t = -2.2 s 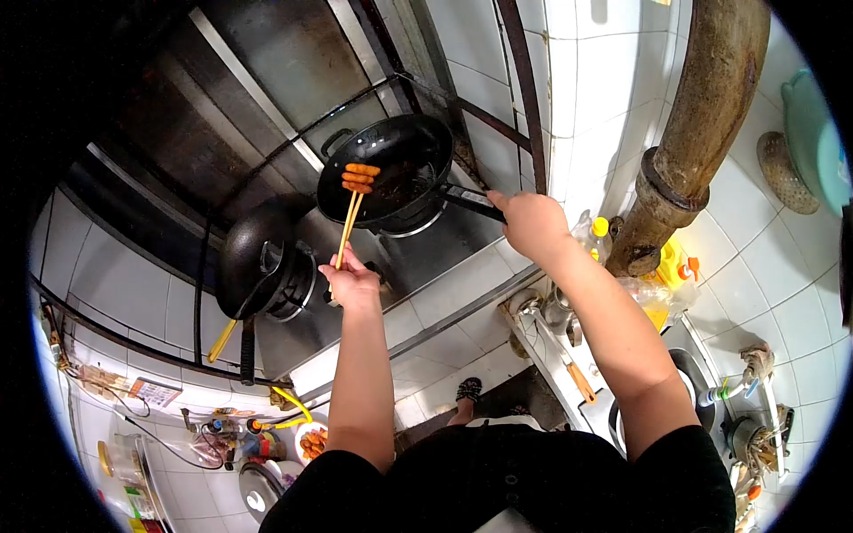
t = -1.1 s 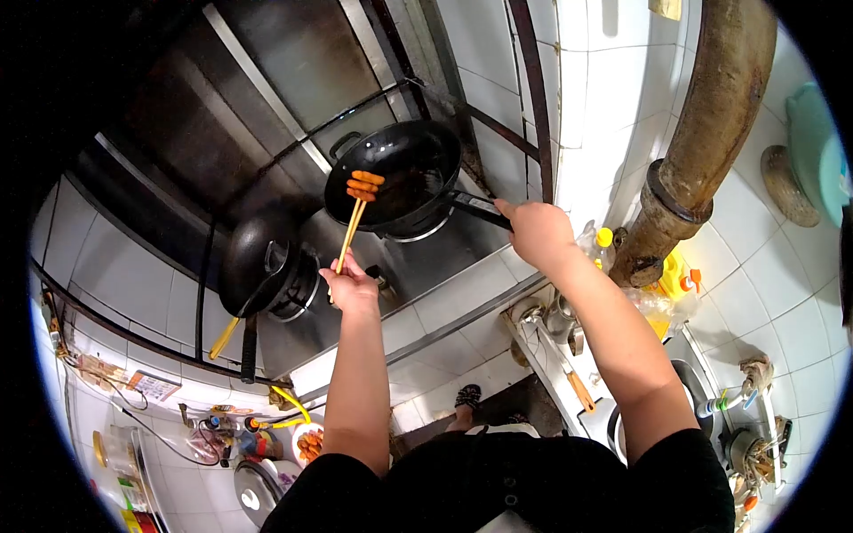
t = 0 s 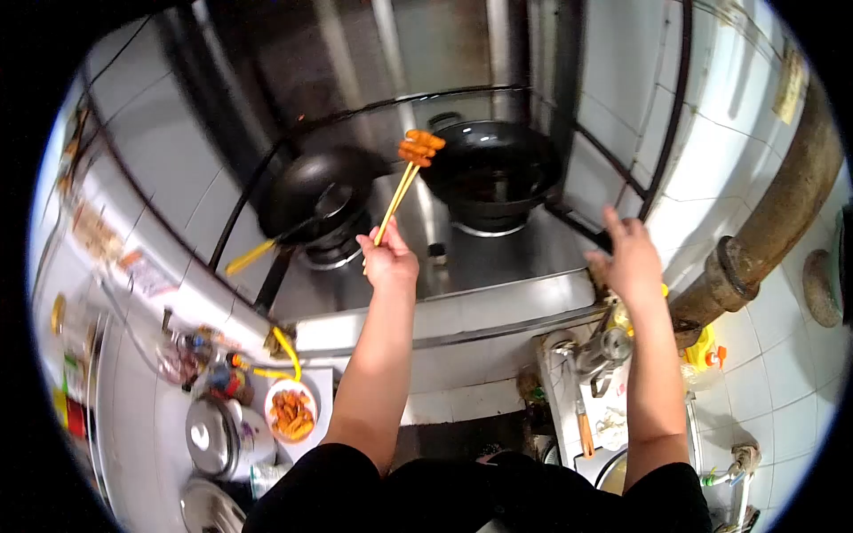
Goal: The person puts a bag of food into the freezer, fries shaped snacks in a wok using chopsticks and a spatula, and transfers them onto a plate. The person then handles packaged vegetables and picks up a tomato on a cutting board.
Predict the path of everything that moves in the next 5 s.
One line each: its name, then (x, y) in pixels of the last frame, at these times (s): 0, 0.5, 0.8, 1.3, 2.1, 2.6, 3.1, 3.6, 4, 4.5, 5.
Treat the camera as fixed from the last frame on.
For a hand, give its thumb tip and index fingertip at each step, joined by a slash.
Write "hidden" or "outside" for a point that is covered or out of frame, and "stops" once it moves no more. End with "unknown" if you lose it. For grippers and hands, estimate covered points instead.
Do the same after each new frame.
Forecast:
pair of wooden chopsticks: (393, 207) (257, 452) (257, 445) (293, 424) (300, 429) (298, 432) (299, 430) (304, 428) (304, 426) (301, 427) (306, 434)
skewer of small fried sausages: (420, 147) (248, 408) (254, 434) (256, 416) (266, 421) (266, 424) (267, 423) (270, 424) (270, 420) hidden hidden
left hand: (354, 237)/(376, 227) (244, 478)/(253, 469) (258, 458)/(261, 459) (304, 447)/(298, 437) (298, 446)/(291, 442) (294, 453)/(289, 449) (297, 457)/(291, 453) (297, 460)/(293, 457) (289, 447)/(285, 444) (295, 458)/(288, 453) (290, 454)/(294, 452)
right hand: (597, 255)/(611, 211) (379, 430)/(365, 415) (310, 447)/(312, 439) (300, 422)/(303, 431) (329, 419)/(335, 417) (329, 423)/(337, 421) (331, 422)/(338, 420) (337, 419)/(345, 419) (341, 419)/(348, 421) (331, 423)/(333, 427) (303, 439)/(306, 442)

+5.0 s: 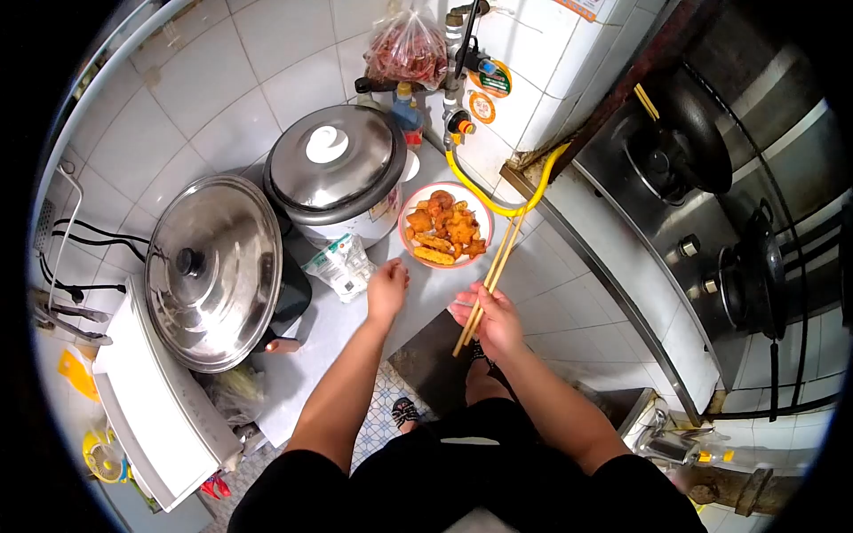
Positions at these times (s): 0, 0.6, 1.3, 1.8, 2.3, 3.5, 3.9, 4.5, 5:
pair of wooden chopsticks: (489, 282) (510, 298) (606, 468) outside hidden hidden hidden hidden hidden
pink-rimmed plate of fried snacks: (445, 225) (446, 230) (550, 430) outside outside hidden hidden hidden hidden
left hand: (400, 265)/(402, 264) (411, 253)/(418, 258) (500, 414)/(507, 414) outside outside outside unknown
right hand: (483, 286)/(471, 287) (504, 310)/(493, 316) (583, 489)/(588, 479) outside outside unknown

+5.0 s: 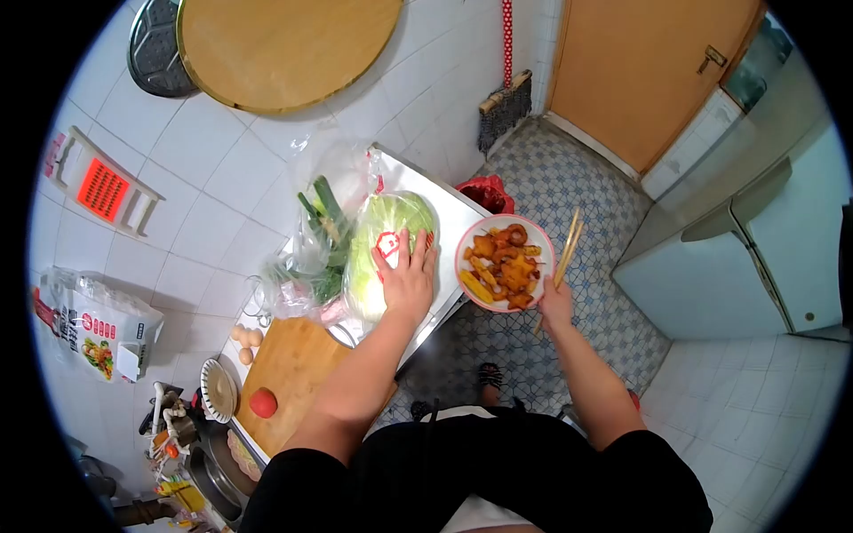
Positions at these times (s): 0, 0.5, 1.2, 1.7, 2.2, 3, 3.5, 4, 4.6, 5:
pair of wooden chopsticks: (562, 263) (526, 226) (522, 218) (497, 201) (447, 177) (421, 201) (496, 246) (491, 443) outside (461, 527)
pink-rimmed plate of fried snacks: (505, 264) (473, 238) (474, 231) (453, 221) (407, 193) (397, 190) stops
napa cabbage in a plastic bag: (391, 253) (385, 241) (389, 240) (367, 248) (361, 258) (394, 272) (438, 308) (457, 412) (444, 511) (445, 527)
left hand: (427, 271)/(432, 248) (425, 246)/(423, 222) (433, 261)/(435, 237) (393, 277)/(386, 246) (376, 297)/(363, 265) (394, 343)/(397, 314) (394, 344)/(359, 308) (377, 399)/(400, 385) (434, 496)/(445, 497) (443, 503)/(447, 504)
right hand: (548, 274)/(540, 277) (515, 239)/(510, 244) (516, 226)/(511, 234) (495, 215)/(496, 221) (443, 185)/(446, 195) (418, 217)/(413, 222) (492, 269)/(475, 273) (474, 461)/(489, 435) outside outside

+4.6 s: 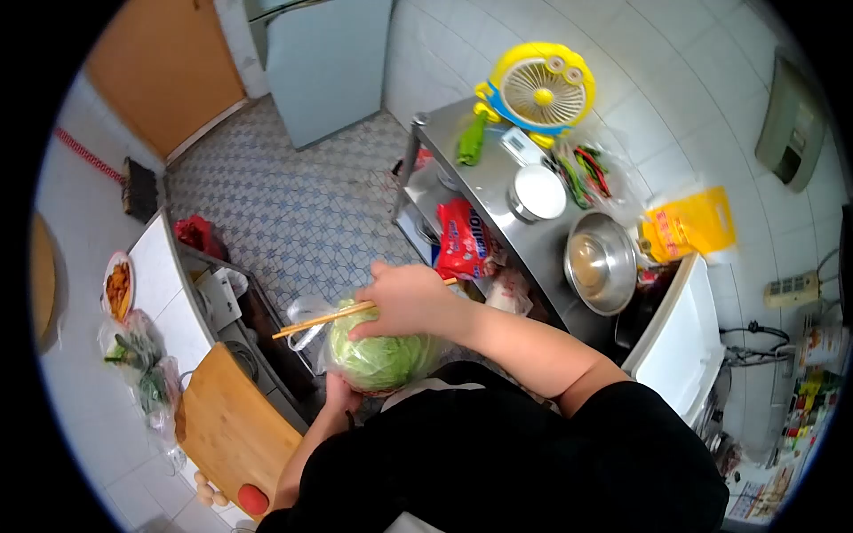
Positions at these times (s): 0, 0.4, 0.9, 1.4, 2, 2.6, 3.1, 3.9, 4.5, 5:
pair of wooden chopsticks: (340, 313) (391, 323) (354, 330) (376, 316) (405, 306) (439, 295) (438, 280) (345, 254) outside outside
napa cabbage in a plastic bag: (380, 346) (434, 353) (369, 318) (382, 299) (421, 281) (467, 287) (471, 292) hidden hidden hidden
left hand: (342, 349)/(360, 340) (389, 350)/(400, 347) (356, 337)/(379, 330) (377, 317)/(369, 315) (416, 295)/(408, 288) (473, 292)/(469, 279) (475, 316)/(471, 301) (354, 300)/(365, 297) outside outside
right hand: (360, 340)/(372, 306) (427, 331)/(428, 322) (377, 337)/(378, 334) (395, 325)/(398, 324) (431, 307)/(431, 305) (462, 304)/(468, 303) (454, 301)/(459, 299) (340, 271)/(332, 276) (312, 509)/(316, 503) (305, 527)/(309, 517)

